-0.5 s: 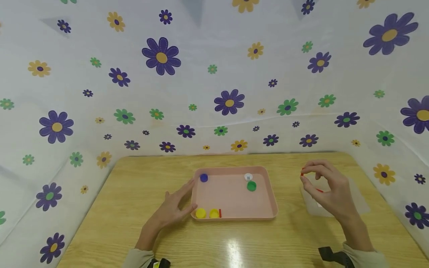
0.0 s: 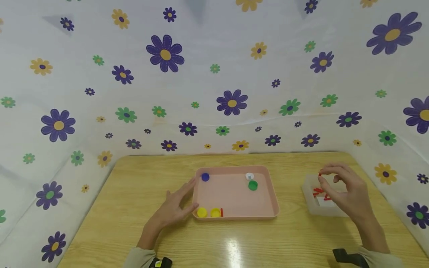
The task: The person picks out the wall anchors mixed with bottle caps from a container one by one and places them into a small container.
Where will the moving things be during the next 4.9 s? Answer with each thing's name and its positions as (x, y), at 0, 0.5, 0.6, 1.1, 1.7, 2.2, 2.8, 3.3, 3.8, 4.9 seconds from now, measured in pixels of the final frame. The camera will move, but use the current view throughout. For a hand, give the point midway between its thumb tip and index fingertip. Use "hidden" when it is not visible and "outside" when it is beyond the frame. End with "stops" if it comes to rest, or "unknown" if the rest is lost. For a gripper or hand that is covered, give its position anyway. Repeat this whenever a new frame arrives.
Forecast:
small red wall anchor: (320, 175) (326, 178) (328, 178) (328, 184) hidden hidden hidden hidden hidden hidden
right hand: (319, 177) (324, 179) (325, 179) (325, 183) (326, 183) (321, 179) (297, 182) (278, 184) (261, 194) (230, 202)

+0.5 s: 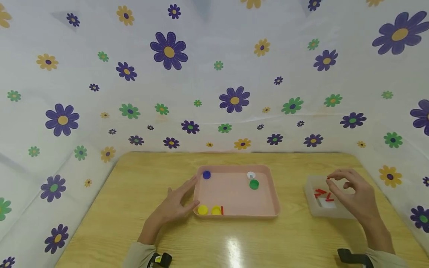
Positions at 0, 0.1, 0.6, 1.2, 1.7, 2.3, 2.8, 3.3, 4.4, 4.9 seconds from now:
right hand: (326, 180) (327, 180) (327, 184) (328, 184) (323, 179) (299, 182) (279, 184) (262, 193) (231, 200) (224, 204)

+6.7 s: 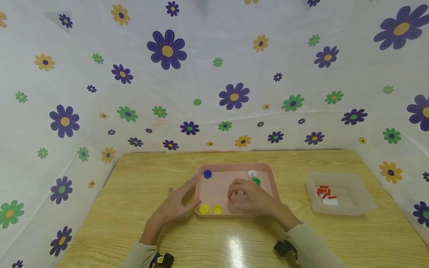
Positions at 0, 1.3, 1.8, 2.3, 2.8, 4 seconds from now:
small red wall anchor: (230, 198) (254, 188) (262, 185) (277, 181) (296, 176) (337, 180)
right hand: (231, 200) (256, 190) (265, 189) (280, 186) (299, 181) (336, 184)

